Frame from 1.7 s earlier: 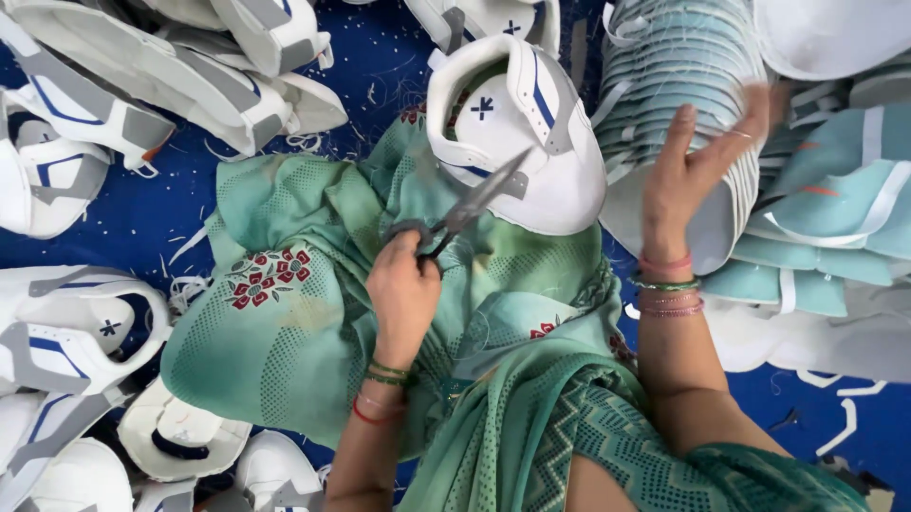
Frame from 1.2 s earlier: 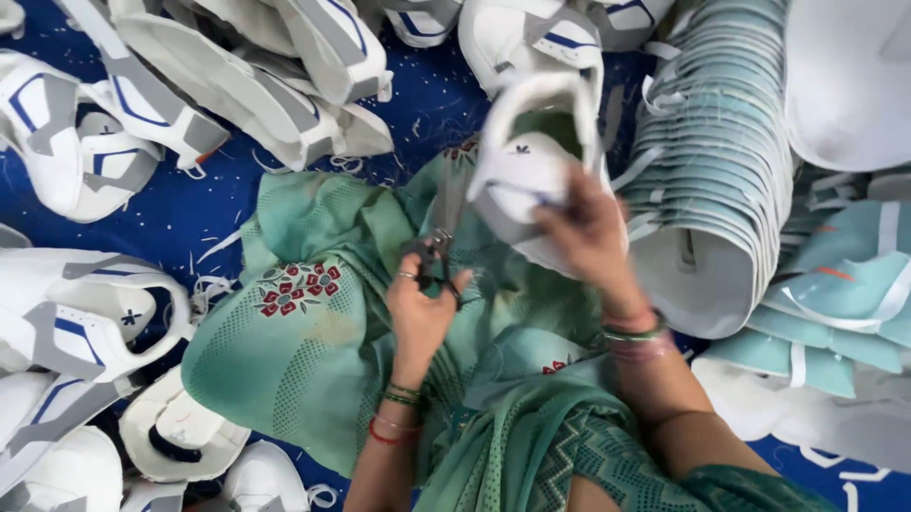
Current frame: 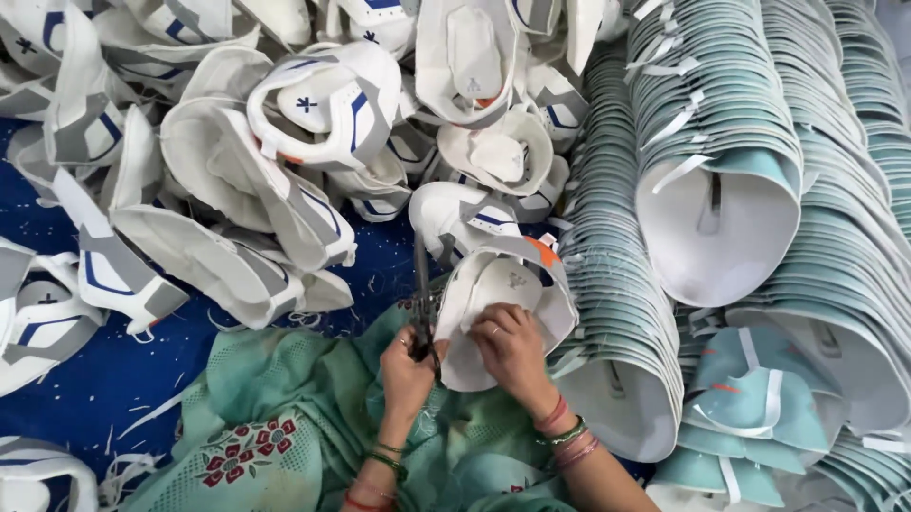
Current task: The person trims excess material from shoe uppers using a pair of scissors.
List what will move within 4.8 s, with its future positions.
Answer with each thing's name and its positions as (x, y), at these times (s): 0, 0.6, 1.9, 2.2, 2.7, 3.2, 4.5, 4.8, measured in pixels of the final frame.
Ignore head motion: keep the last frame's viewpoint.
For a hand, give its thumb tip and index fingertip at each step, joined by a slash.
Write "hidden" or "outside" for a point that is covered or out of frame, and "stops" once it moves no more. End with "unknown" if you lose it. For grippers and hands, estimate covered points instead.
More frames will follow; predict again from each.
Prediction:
large metal scissors: (423, 310) (408, 334) (416, 368) (399, 363) (383, 289) (42, 462) (167, 457) (278, 428)
white shoe upper with grey, blue and orange trim: (501, 306) (492, 308) (490, 294) (493, 297) (480, 320) (268, 298) (384, 328) (390, 300)
left hand: (445, 342)/(434, 335) (405, 370)/(382, 330) (376, 395)/(375, 368) (370, 398)/(365, 379) (424, 318)/(407, 318) (211, 393)/(180, 410) (309, 416)/(268, 431) (328, 416)/(283, 406)
right hand: (475, 332)/(475, 325) (486, 305)/(489, 307) (486, 323)/(487, 318) (485, 319)/(485, 318) outside/(493, 511) (423, 469)/(366, 431) (487, 283)/(428, 263) (471, 286)/(441, 258)

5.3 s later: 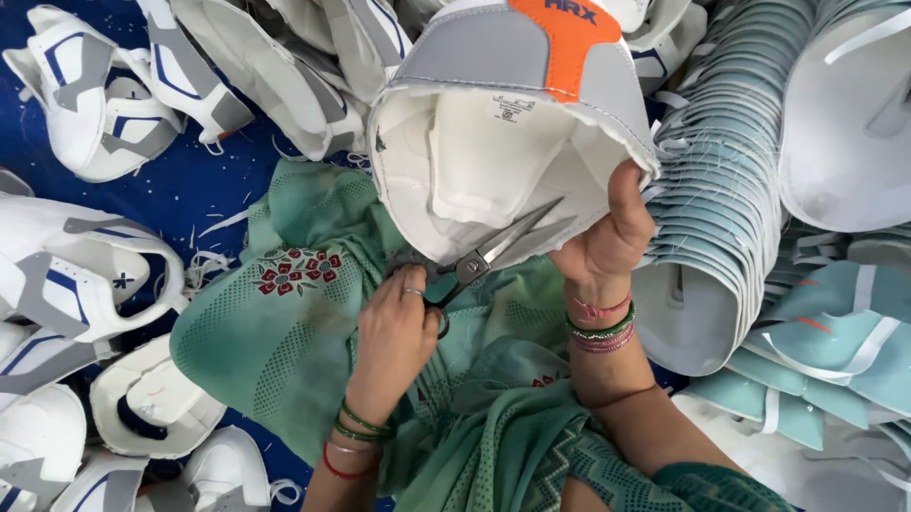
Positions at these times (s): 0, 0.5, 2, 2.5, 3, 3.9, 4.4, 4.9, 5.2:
large metal scissors: (473, 265) (459, 282) (486, 294) (487, 297) (330, 224) (438, 241) (439, 251) (300, 250) (381, 237)
white shoe upper with grey, blue and orange trim: (510, 135) (521, 141) (592, 131) (587, 139) (482, 213) (600, 105) (582, 111) (516, 167) (473, 250)
left hand: (430, 309)/(421, 270) (424, 313)/(416, 291) (473, 360)/(467, 313) (463, 355)/(457, 324) (409, 263)/(384, 239) (424, 291)/(400, 243) (430, 301)/(424, 264) (374, 277)/(340, 255) (409, 276)/(375, 280)
right hand: (635, 170)/(589, 123) (640, 163)/(592, 116) (670, 185)/(575, 121) (667, 186)/(574, 130) (659, 261)/(540, 146) (641, 182)/(670, 103) (612, 201)/(632, 126) (688, 127)/(604, 118) (558, 139)/(519, 142)

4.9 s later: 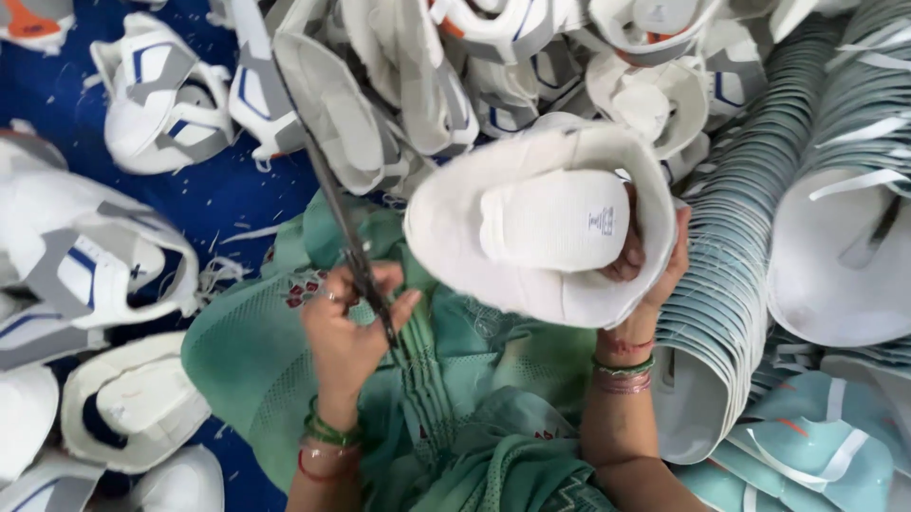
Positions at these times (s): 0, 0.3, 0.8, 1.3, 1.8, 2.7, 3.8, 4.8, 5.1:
large metal scissors: (356, 259) (415, 265) outside (215, 171) (250, 154) (442, 222) (468, 204) (527, 297) (501, 250)
white shoe upper with grey, blue and orange trim: (544, 225) (493, 291) hidden hidden hidden hidden hidden hidden hidden
white shoe upper with grey, blue and orange trim: (337, 111) (337, 111) (337, 111) (381, 116) (416, 137) (603, 152) (679, 281) (604, 268) (598, 261)
left hand: (416, 294)/(389, 271) (435, 304)/(401, 304) outside (276, 184)/(251, 185) (314, 176)/(256, 159) (424, 241)/(451, 253) (491, 255)/(489, 229) (549, 325)/(533, 321) (484, 282)/(480, 243)
right hand: (692, 214)/(625, 195) (580, 208)/(544, 205) (529, 233)/(520, 225) (413, 206)/(388, 179) (440, 234)/(451, 226) (702, 221)/(673, 202) (822, 294)/(767, 271) (593, 296)/(605, 270) (622, 274)/(620, 271)

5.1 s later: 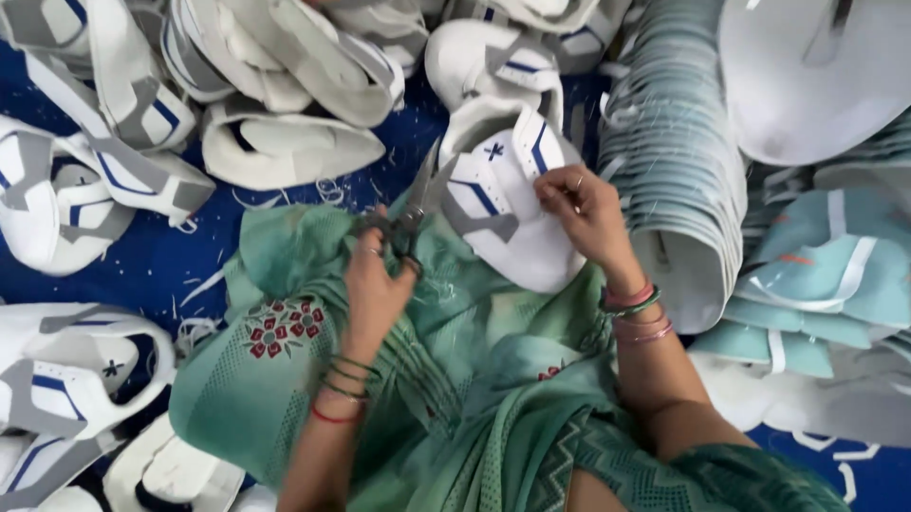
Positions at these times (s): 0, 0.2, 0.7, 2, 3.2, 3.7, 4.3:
large metal scissors: (410, 220) (406, 227) (435, 244) (435, 229) (432, 181) (419, 221) (439, 226)
white shoe upper with grey, blue and orange trim: (510, 192) (509, 182) (508, 183) (512, 184) (540, 169) stops
left hand: (408, 260)/(383, 224) (375, 263)/(366, 236) (388, 267)/(392, 238) (409, 262)/(407, 239) (460, 217)/(450, 209) (408, 261)/(387, 222) (390, 243)/(392, 224)
right hand: (545, 192)/(541, 190) (529, 221)/(524, 205) (524, 204)/(524, 199) (623, 150)/(640, 138) (661, 137)/(667, 135) (519, 179)/(514, 179) (522, 172)/(520, 178)

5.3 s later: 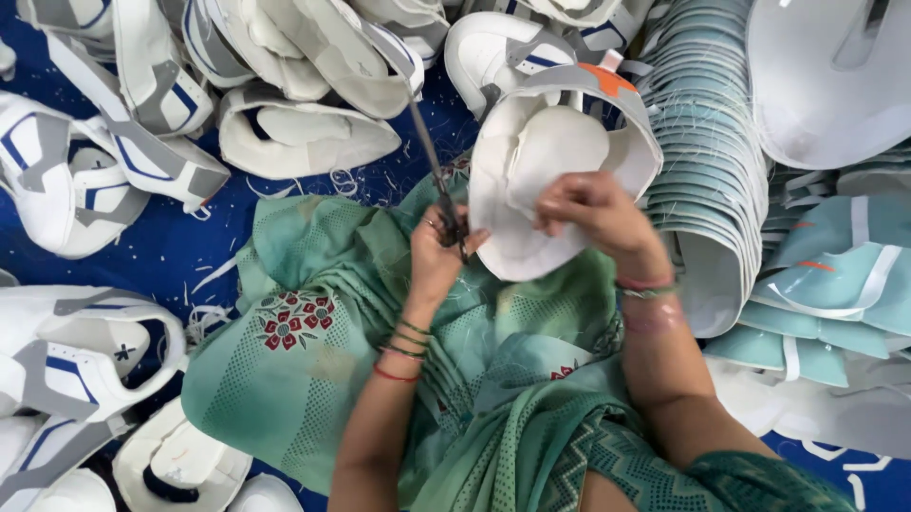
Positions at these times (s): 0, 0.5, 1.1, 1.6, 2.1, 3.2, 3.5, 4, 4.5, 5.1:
large metal scissors: (441, 192) (452, 190) (474, 264) (463, 269) (460, 278) (464, 271) (471, 262) (459, 269) (409, 171) (294, 253)
white shoe upper with grey, blue and orange trim: (559, 171) (564, 180) (515, 186) (514, 183) (512, 178) (511, 183) (510, 187) (510, 185) (520, 194) (501, 146)
left hand: (485, 233)/(467, 217) (486, 235)/(472, 224) (470, 315)/(445, 283) (454, 324)/(439, 298) (437, 335)/(419, 300) (461, 320)/(435, 292) (452, 307)/(433, 283) (445, 312)/(428, 286) (451, 209)/(435, 203) (365, 257)/(346, 254)
right hand: (546, 207)/(547, 212) (558, 154)/(568, 118) (532, 198)/(545, 193) (528, 209)/(538, 203) (522, 226)/(521, 224) (534, 194)/(533, 179) (535, 204)/(530, 194) (532, 206)/(529, 195) (591, 171)/(588, 159) (543, 194)/(528, 180)

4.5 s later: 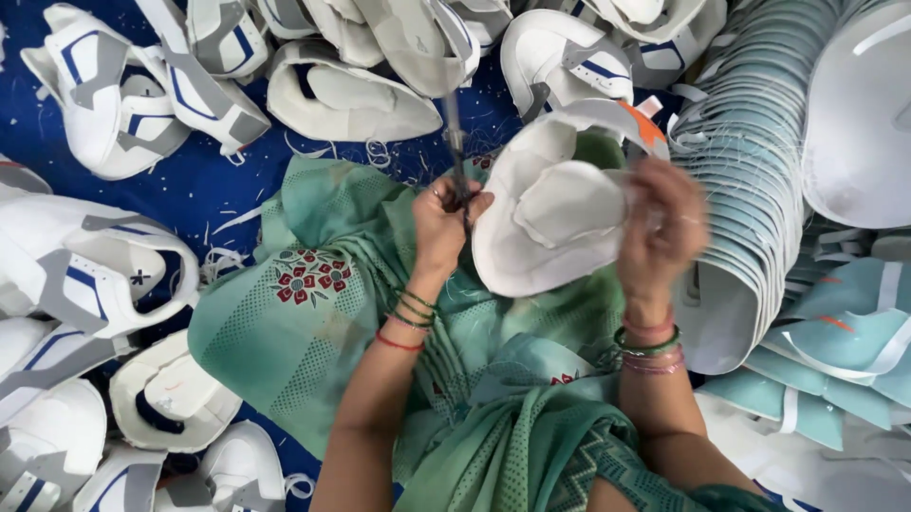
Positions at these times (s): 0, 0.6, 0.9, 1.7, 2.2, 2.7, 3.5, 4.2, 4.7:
large metal scissors: (457, 154) (337, 207) (343, 254) (390, 280) (418, 290) (407, 277) (382, 266) (415, 280) (446, 261)
white shoe upper with grey, blue and orange trim: (562, 196) (548, 149) (573, 132) (605, 115) (612, 107) (590, 111) (595, 101) (566, 128) (566, 128)
left hand: (489, 198)/(475, 191) (404, 225)/(386, 218) (404, 261)/(377, 243) (346, 317)/(329, 282) (365, 323)/(360, 288) (357, 314)/(349, 279) (342, 315)/(323, 282) (426, 327)/(410, 284) (464, 310)/(458, 277)
right hand: (643, 184)/(644, 171) (584, 201)/(570, 186) (612, 189)/(584, 149) (675, 194)/(636, 129) (699, 186)/(621, 130) (674, 184)/(607, 127) (695, 178)/(622, 126) (619, 165)/(564, 145) (630, 158)/(545, 158)

